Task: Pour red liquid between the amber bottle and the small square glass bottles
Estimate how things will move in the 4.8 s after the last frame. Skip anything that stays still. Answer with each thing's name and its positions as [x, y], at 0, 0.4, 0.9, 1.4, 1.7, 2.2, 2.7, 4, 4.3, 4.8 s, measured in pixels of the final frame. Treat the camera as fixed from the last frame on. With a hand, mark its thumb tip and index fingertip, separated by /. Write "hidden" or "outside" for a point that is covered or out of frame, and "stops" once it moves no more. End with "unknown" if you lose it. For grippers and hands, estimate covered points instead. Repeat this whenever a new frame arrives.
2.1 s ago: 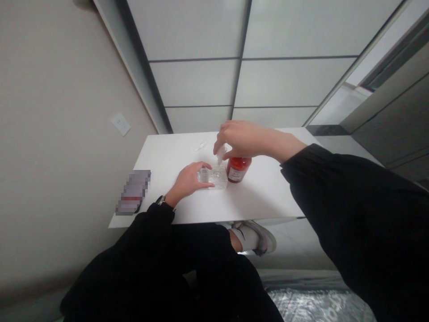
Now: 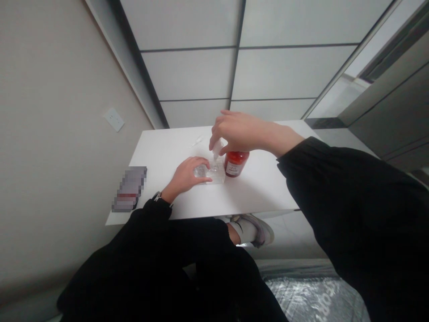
clear plastic spray pump: [217, 150] [217, 150] [216, 150] [216, 150] [217, 150] [216, 149] [215, 151] [218, 149] [218, 148] [229, 134]
right hand: [220, 151]/[210, 148] [221, 151]/[211, 148] [219, 151]/[210, 148] [219, 151]/[210, 148] [220, 151]/[210, 149] [220, 151]/[210, 148] [221, 151]/[209, 150] [223, 150]/[211, 148] [222, 149]/[211, 148] [230, 137]/[226, 133]

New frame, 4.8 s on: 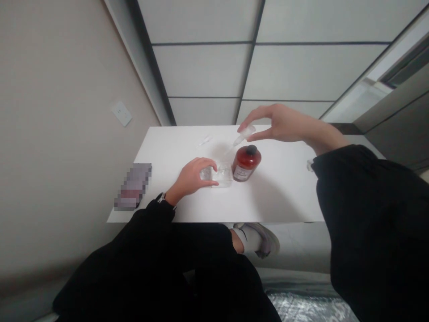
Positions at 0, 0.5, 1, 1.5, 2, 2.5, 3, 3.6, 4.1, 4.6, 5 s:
amber bottle with label: [246, 164] [246, 164] [246, 164] [246, 164] [253, 170] [251, 172] [252, 173] [250, 170] [249, 171] [251, 171] [257, 172]
small black bottle cap: [251, 151] [251, 151] [251, 151] [251, 151] [251, 151] [257, 156] [258, 157] [253, 122] [243, 146] stops
clear plastic spray pump: [242, 137] [226, 140] [216, 146] stops
left hand: [220, 184]/[215, 173] [219, 187]/[215, 175] [220, 187]/[215, 174] [219, 184]/[214, 173] [235, 170]/[234, 148] [268, 161]/[258, 156] [263, 163]/[259, 156] [266, 130]/[250, 134] [240, 150]/[243, 147] [238, 146]/[237, 136] [202, 185]/[191, 159]
right hand: [243, 140]/[238, 135] [229, 141]/[227, 137] [221, 146]/[217, 142] [252, 155]/[247, 140] [248, 177]/[258, 154] [247, 177]/[257, 154] [247, 177]/[257, 156] [244, 178]/[255, 155] [243, 179]/[253, 156] [245, 179]/[255, 156] [246, 181]/[257, 157]

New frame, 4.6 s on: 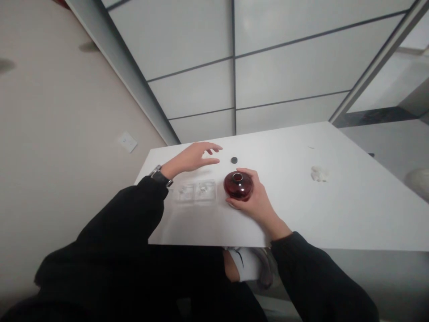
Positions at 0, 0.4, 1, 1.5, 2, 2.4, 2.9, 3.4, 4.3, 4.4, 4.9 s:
amber bottle with label: [238, 187] [242, 189] [243, 190] [242, 181] [242, 179] [242, 179] [246, 175] [250, 174] [247, 173] stops
small square glass bottle: [184, 192] [184, 192] [182, 197] [183, 194] [184, 195] [175, 201] [185, 222] [197, 226] [208, 219] [209, 218] [212, 211]
left hand: [219, 162]/[221, 151] [187, 205]/[179, 177] [194, 206]/[188, 185] [194, 204]/[188, 183] [193, 204]/[186, 184] [186, 211]/[178, 190] [195, 240]/[192, 206] [207, 246]/[204, 211] [216, 235]/[210, 205] [217, 235]/[210, 204] [220, 226]/[213, 198]
right hand: [226, 199]/[237, 172] [228, 199]/[240, 172] [231, 201]/[244, 172] [230, 194]/[244, 166] [227, 195]/[241, 168] [227, 194]/[240, 170] [230, 190]/[244, 168] [234, 185]/[250, 166] [230, 186]/[247, 167] stops

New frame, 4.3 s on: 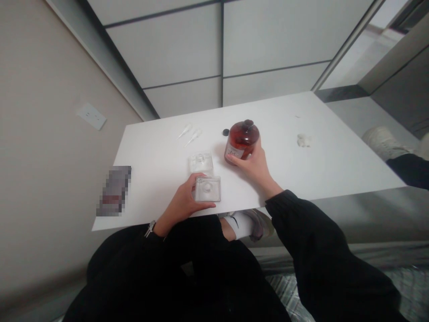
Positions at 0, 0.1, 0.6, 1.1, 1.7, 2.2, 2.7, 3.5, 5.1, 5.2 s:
amber bottle with label: [242, 142] [242, 142] [242, 141] [241, 143] [237, 147] [237, 148] [237, 148] [237, 148] [222, 178] [221, 178]
small square glass bottle: [208, 190] [208, 188] [210, 181] [210, 183] [201, 185] [187, 183] [185, 186] [184, 183] [182, 180] [185, 179]
left hand: [215, 205]/[205, 178] [216, 204]/[206, 177] [218, 196]/[208, 171] [218, 198]/[207, 172] [210, 198]/[198, 173] [195, 196]/[183, 174] [194, 197]/[182, 175] [192, 195]/[179, 174] [193, 197]/[173, 157] [194, 197]/[175, 154]
right hand: [225, 157]/[240, 137] [225, 157]/[240, 137] [225, 157]/[240, 136] [225, 157]/[240, 137] [224, 161]/[237, 137] [248, 185]/[264, 167] [304, 183]/[251, 165] [273, 130]/[260, 136] [220, 145]/[204, 173] [220, 146]/[205, 173]

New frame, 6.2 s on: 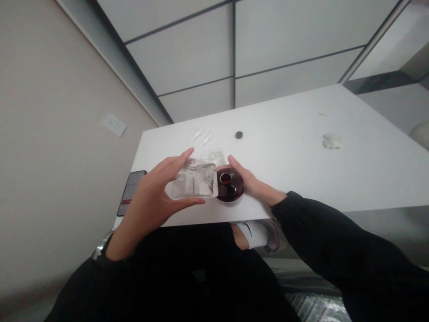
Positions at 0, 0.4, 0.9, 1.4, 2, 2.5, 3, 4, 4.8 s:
left hand: [207, 198]/[195, 149] [203, 199]/[198, 150] [205, 198]/[201, 148] [202, 196]/[204, 146] [202, 196]/[207, 145] [202, 196]/[208, 146] [204, 196]/[209, 147] [202, 193]/[209, 145] [202, 191]/[209, 145]

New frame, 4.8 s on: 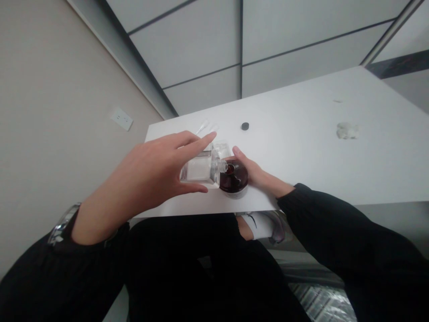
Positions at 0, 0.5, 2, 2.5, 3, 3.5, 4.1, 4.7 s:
left hand: [206, 181]/[213, 135] [202, 180]/[213, 135] [200, 179]/[215, 134] [206, 175]/[218, 134] [203, 172]/[219, 134] [200, 171]/[219, 133] stops

